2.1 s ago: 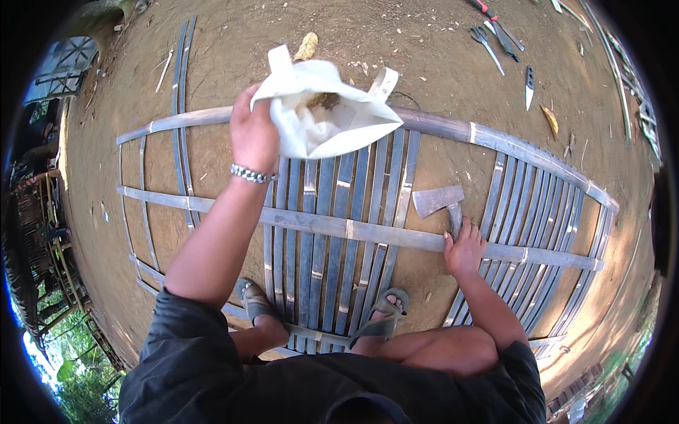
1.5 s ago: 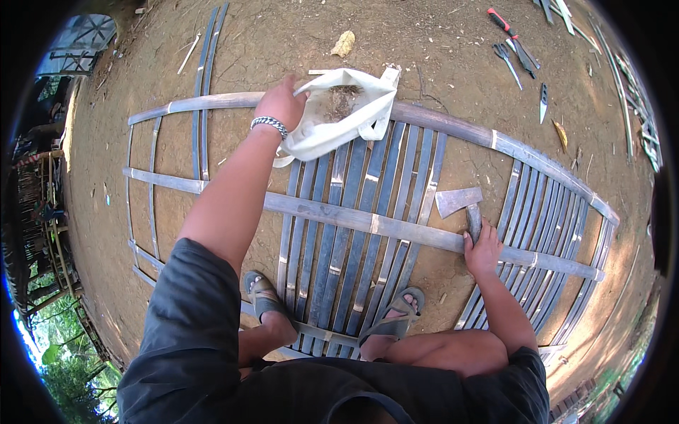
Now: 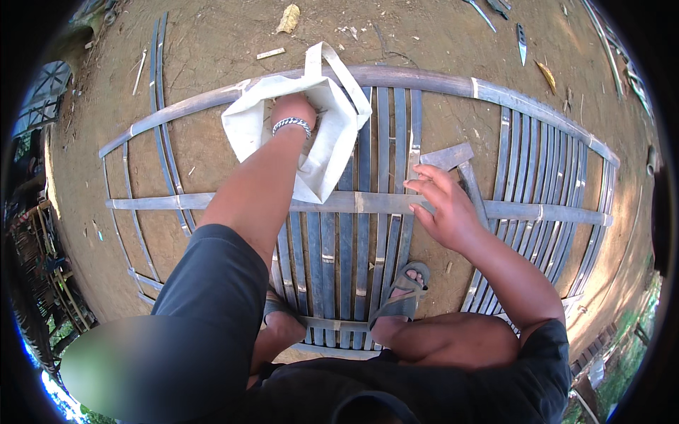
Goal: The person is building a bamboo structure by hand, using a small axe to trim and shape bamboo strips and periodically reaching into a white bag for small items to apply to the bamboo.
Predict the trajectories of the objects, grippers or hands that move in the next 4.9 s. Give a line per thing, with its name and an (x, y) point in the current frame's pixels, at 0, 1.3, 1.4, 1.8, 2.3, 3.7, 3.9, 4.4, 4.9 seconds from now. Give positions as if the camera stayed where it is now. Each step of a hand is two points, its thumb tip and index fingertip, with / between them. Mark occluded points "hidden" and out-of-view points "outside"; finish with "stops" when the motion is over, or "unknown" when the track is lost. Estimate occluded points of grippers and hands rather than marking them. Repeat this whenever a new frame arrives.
small axe: (463, 173) (462, 172) (463, 171) (462, 169) (450, 235) (392, 231) (395, 224) (421, 250) (407, 252)
left hand: (305, 104)/(302, 105) (344, 212)/(342, 210) (347, 208)/(345, 205) (363, 202)/(362, 200) (368, 202)/(367, 201) (349, 172)/(353, 152) stops
right hand: (415, 208)/(409, 185) (480, 214)/(489, 193) (478, 216)/(488, 194) (469, 218)/(486, 191) (430, 271)/(438, 254) (393, 254)/(403, 233) (395, 255)/(405, 233) (400, 260)/(405, 238) (401, 260)/(405, 240)

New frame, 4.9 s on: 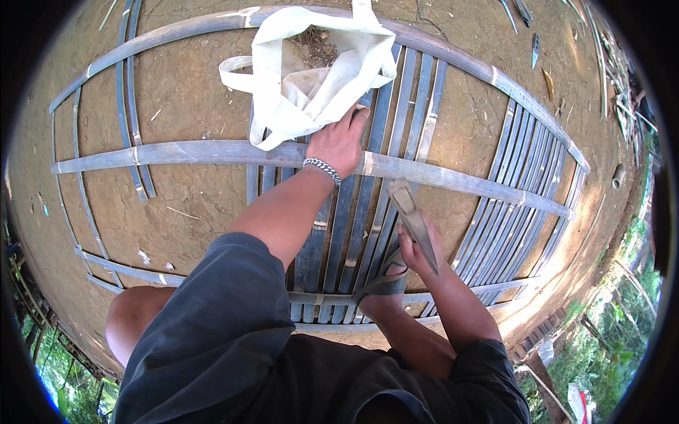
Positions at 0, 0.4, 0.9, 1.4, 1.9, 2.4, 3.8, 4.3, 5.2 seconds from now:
small axe: (413, 223) (400, 202) (406, 195) (427, 218) (410, 182) (475, 264) (441, 286) (451, 243) (385, 187)
left hand: (353, 136)/(363, 113) (352, 137)/(363, 115) (353, 138)/(361, 117) (354, 137)/(363, 118) (353, 134)/(363, 114) (339, 137)/(347, 127) (338, 85)/(335, 82) (355, 166)/(355, 161) (353, 159)/(349, 158)
right hand: (400, 231)/(407, 210) (397, 224)/(406, 202) (400, 216)/(410, 197) (399, 223)/(408, 205) (409, 215)/(417, 196) (464, 292)/(472, 280) (434, 311)/(443, 298) (440, 278)/(444, 263) (377, 220)/(394, 197)

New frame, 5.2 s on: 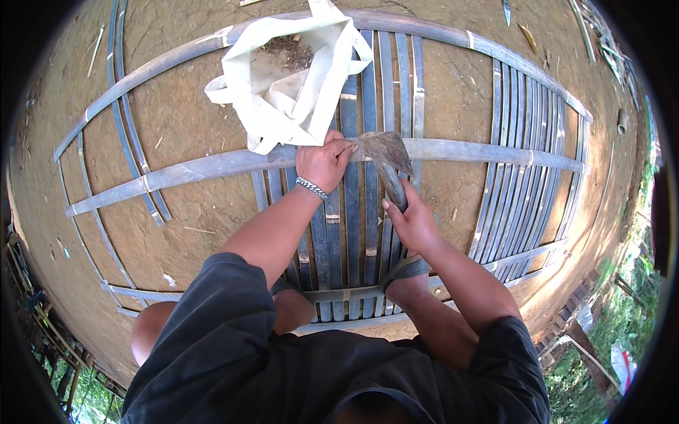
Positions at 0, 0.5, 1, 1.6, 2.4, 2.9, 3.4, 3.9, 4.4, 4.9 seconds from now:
small axe: (388, 170) (378, 170) (393, 162) (383, 168) (389, 162) (433, 165) (491, 256) (468, 266) stops
left hand: (351, 148)/(348, 148) (348, 149)/(343, 151) (330, 142)/(331, 128) (314, 129)/(311, 117) (314, 134)/(310, 118) (323, 146)/(320, 131) (274, 67)/(273, 60) (298, 56)/(297, 53) (299, 52)/(296, 49) (296, 43)/(292, 42)
right hand: (386, 203)/(400, 178) (388, 201)/(395, 176) (393, 198)/(402, 171) (391, 198)/(398, 175) (388, 196)/(394, 173) (440, 203)/(448, 176) (479, 285)/(487, 275) (463, 296)/(471, 284) (461, 300)/(469, 291) (457, 298)/(466, 287)

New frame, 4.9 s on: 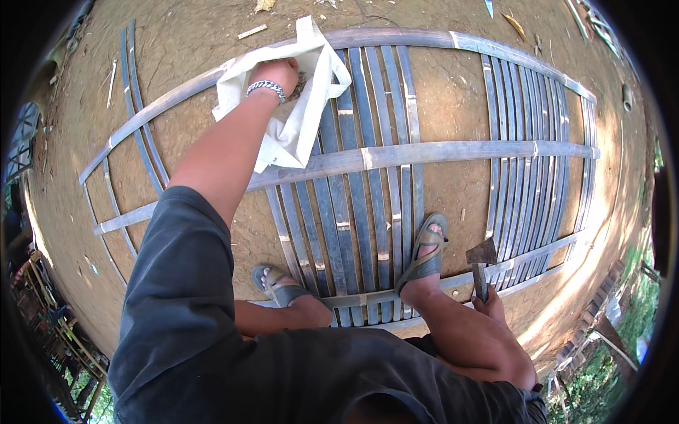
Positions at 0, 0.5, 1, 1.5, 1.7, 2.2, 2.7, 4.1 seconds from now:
small axe: (480, 265) (485, 256) (436, 187) (382, 179) (377, 180) (364, 182) (375, 172) (395, 207)
left hand: (292, 69)/(290, 67) (334, 184)/(333, 181) (335, 162)/(333, 162) (337, 164)/(336, 164) (336, 166)/(335, 164) (335, 168)/(333, 166) (308, 150)/(301, 136) (312, 148)/(303, 137)
right hand: (473, 298)/(482, 286) (483, 287)/(490, 272) (441, 232)/(444, 210) (382, 215)/(393, 191) (375, 212)/(385, 186) (378, 209)/(383, 184) stops

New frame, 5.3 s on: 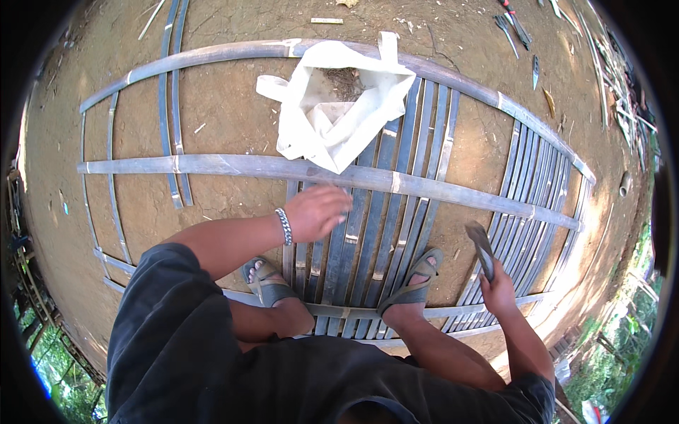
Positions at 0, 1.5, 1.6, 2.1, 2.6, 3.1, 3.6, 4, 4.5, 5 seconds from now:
small axe: (482, 250) (472, 278) (464, 265) (398, 198) (381, 196) (377, 198) (380, 195) (383, 195) (374, 197) (375, 194)
left hand: (342, 207)/(347, 196) (373, 194)/(379, 187) (360, 201)/(365, 193) (346, 175)/(345, 173) (346, 177)/(345, 176) (343, 176)/(343, 176) (345, 176)/(344, 176) (345, 178)/(343, 176) (319, 146)/(320, 130) (319, 147)/(321, 133)
right hand: (482, 277)/(489, 258) (468, 309)/(474, 295) (462, 298)/(468, 281) (393, 239)/(402, 218) (377, 227)/(390, 206) (373, 230)/(386, 209) (376, 224)/(387, 202) stops

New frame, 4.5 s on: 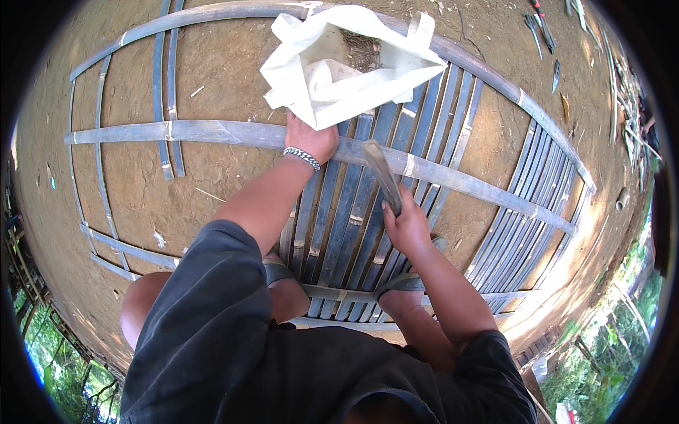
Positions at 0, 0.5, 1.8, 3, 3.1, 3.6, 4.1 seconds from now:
small axe: (384, 178) (385, 175) (432, 195) (417, 218) (417, 217) (414, 208) (410, 200)
left hand: (329, 118)/(331, 101) (329, 119)/(333, 105) (331, 140)/(329, 129) (363, 50)/(359, 48) (361, 52)/(357, 51) (353, 34)/(352, 22) (344, 172)/(347, 163)
right hand: (386, 208)/(395, 185) (388, 208)/(396, 186) (434, 228)/(441, 207) (412, 256)/(421, 236) (412, 255)/(421, 236) (405, 252)/(412, 237) (401, 245)/(407, 235)

